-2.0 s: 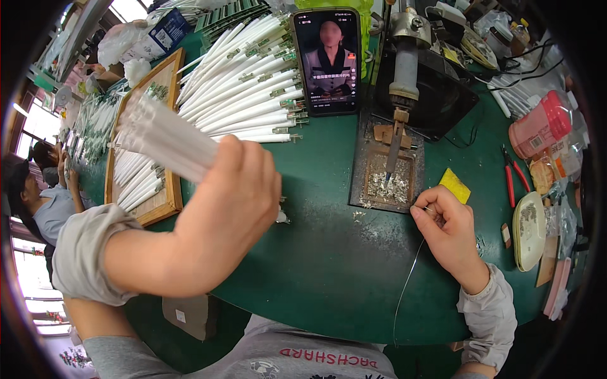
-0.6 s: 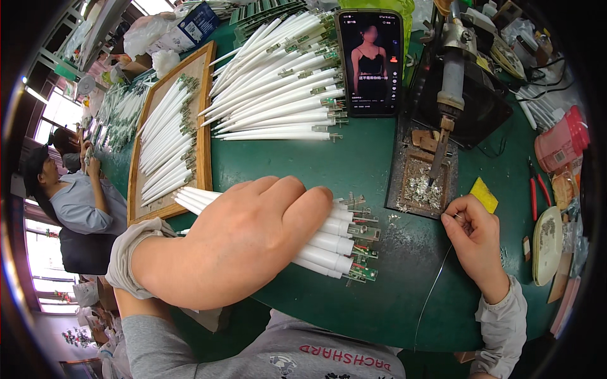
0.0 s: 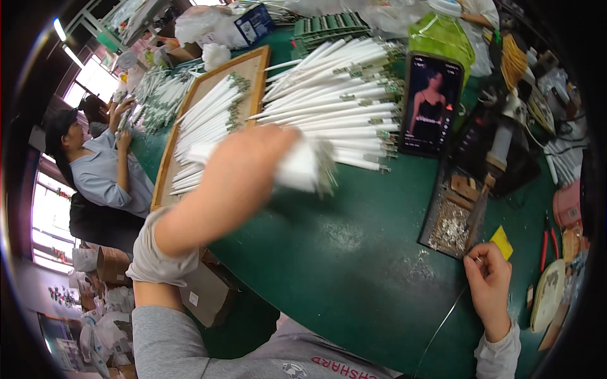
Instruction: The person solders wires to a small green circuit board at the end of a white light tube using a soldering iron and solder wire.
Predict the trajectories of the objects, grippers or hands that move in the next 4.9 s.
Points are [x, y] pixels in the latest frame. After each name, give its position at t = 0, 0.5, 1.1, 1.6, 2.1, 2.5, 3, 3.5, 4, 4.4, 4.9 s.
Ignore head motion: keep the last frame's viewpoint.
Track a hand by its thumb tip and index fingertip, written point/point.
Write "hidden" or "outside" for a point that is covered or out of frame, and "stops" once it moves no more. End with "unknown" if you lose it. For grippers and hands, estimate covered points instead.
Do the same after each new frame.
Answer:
bundle of white light tubes: [266, 163] [209, 100] hidden hidden hidden hidden hidden hidden hidden hidden hidden
yellow sponge: [502, 243] [502, 243] [495, 246] [461, 267] [457, 239] [455, 244] [496, 225] stops
thin solder wire: [450, 314] [464, 319] [467, 318] [453, 324] [453, 314] [459, 307] [467, 304] [423, 304] [424, 295] stops
white light tube with circuit board: hidden hidden [328, 151] [328, 151] [328, 151] [329, 156] [348, 202] [390, 243] [395, 251] stops
white light tube with circuit board: [346, 160] [346, 160] [346, 160] [346, 160] [346, 160] [327, 166] [324, 155] stops
left hand: [271, 159]/[292, 138] [215, 90]/[211, 75] [249, 105]/[247, 78] [344, 184]/[359, 142] [347, 185]/[363, 158] [347, 186]/[364, 173] [372, 232]/[386, 219] [419, 275]/[429, 260] [417, 280]/[424, 264] [419, 282]/[420, 272] [424, 278]/[423, 270]
right hand: [468, 259]/[473, 259] [490, 258]/[493, 255] [495, 264]/[507, 249] [475, 276]/[481, 256] [466, 253]/[472, 244] [467, 257]/[474, 253] [481, 263]/[490, 248] [449, 276]/[450, 261] [442, 281]/[447, 264] stops

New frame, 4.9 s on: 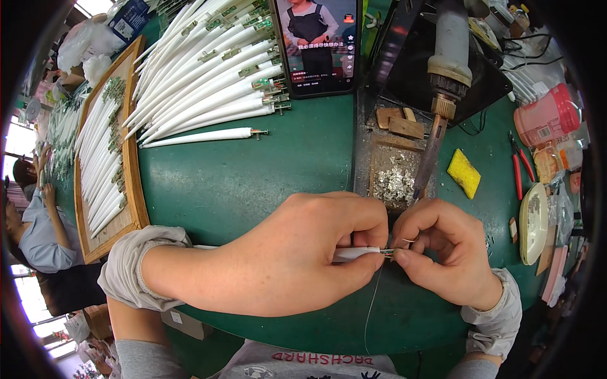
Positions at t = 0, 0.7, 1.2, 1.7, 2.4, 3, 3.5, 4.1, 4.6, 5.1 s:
thin solder wire: [377, 282] [396, 273] [398, 272] [403, 269] [397, 264] [398, 263] [419, 276] [387, 281] [377, 277] [383, 279]
white light tube with circuit board: [313, 253] [341, 219] [340, 215] [340, 217] [402, 200] [398, 201] [259, 239] [299, 267] stops
white light tube with circuit board: [207, 135] [207, 135] [207, 135] [207, 135] [207, 135] [207, 135] [207, 135] [272, 200] [325, 236] [324, 242]
left hand: [373, 263]/[369, 252] [381, 227]/[381, 218] [386, 223]/[390, 212] [384, 223]/[388, 212] [391, 211]/[390, 201] [382, 212]/[378, 206] [349, 267]/[354, 253] [312, 211]/[312, 194] [369, 248]/[366, 232] [372, 251]/[369, 236]
right hand: [398, 257]/[401, 238] [423, 228]/[430, 215] [431, 220]/[437, 204] [432, 223]/[441, 204] [430, 218]/[435, 202] [434, 213]/[438, 201] [439, 207]/[439, 201] [392, 246]/[397, 223] [400, 244]/[394, 226] [400, 251]/[395, 229]

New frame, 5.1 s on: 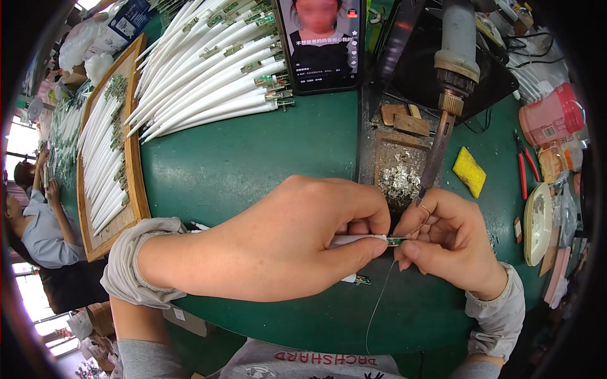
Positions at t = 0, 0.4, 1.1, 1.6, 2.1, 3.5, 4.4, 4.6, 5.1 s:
thin solder wire: [387, 279] [388, 278] [390, 278] [388, 276] [411, 276] [408, 270] [406, 267] stops
white light tube with circuit board: [327, 241] [330, 240] [335, 244] [327, 236] [345, 217] [342, 212] [338, 210] [338, 214] [299, 246]
left hand: [375, 250]/[373, 234] [375, 249]/[374, 234] [377, 253]/[379, 239] [380, 246]/[369, 238] [384, 227]/[375, 219] [383, 217]/[373, 209] [380, 214]/[369, 209] [379, 223]/[366, 215] [271, 119]/[268, 108]
right hand: [404, 250]/[399, 228] [405, 250]/[401, 226] [404, 251]/[409, 230] [404, 248]/[410, 222] [440, 223]/[443, 213] [436, 216]/[440, 203] [443, 212]/[445, 197] [441, 206]/[443, 197] [430, 208]/[434, 202]

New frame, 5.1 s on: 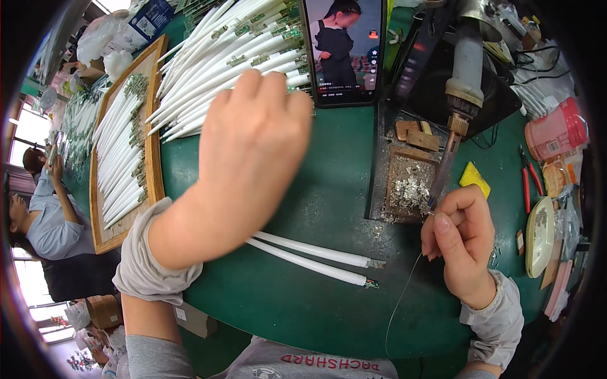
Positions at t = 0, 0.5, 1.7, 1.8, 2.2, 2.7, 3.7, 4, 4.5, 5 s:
thin solder wire: [413, 271] [397, 280] [420, 276] [419, 275] [415, 273] [412, 272] [411, 271] [410, 271] [409, 272] [416, 273]
white light tube with circuit board: hidden [307, 216] [363, 225] [362, 223] [360, 219] [355, 220] [367, 215] [360, 213] [368, 219] [367, 230]
left hand: [294, 129]/[292, 119] [357, 230]/[370, 209] [398, 234]/[392, 225] [398, 232]/[392, 223] [400, 225]/[396, 216] [394, 226]/[388, 216] [404, 218]/[398, 211] [397, 219]/[392, 209] [405, 227]/[401, 216] [398, 236]/[393, 229]
right hand: [438, 219]/[442, 213] [416, 244]/[422, 213] [439, 232]/[449, 221] [439, 231]/[449, 221] [441, 228]/[451, 215] [431, 231]/[444, 217] [440, 225]/[449, 212] [436, 229]/[447, 216] [440, 228]/[451, 212] [451, 218]/[458, 209]

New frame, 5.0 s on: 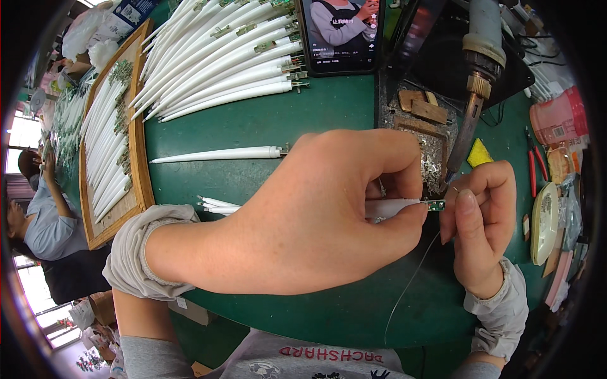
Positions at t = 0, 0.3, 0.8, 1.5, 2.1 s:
thin solder wire: [424, 258] [426, 258] [424, 256] [423, 258] [403, 273]
white light tube with circuit board: [370, 209] [368, 210] [362, 215] [318, 211] hidden
white light tube with circuit board: [221, 153] [221, 153] [221, 153] [220, 154] [344, 224]
left hand: [405, 216]/[400, 208] [406, 218]/[400, 210] [394, 225]/[390, 214] [270, 159]/[271, 144] [381, 241]/[378, 228]
right hand: [462, 196]/[469, 187] [458, 195]/[464, 188] [451, 195]/[458, 188] [444, 199]/[450, 194] [417, 231]/[421, 215]

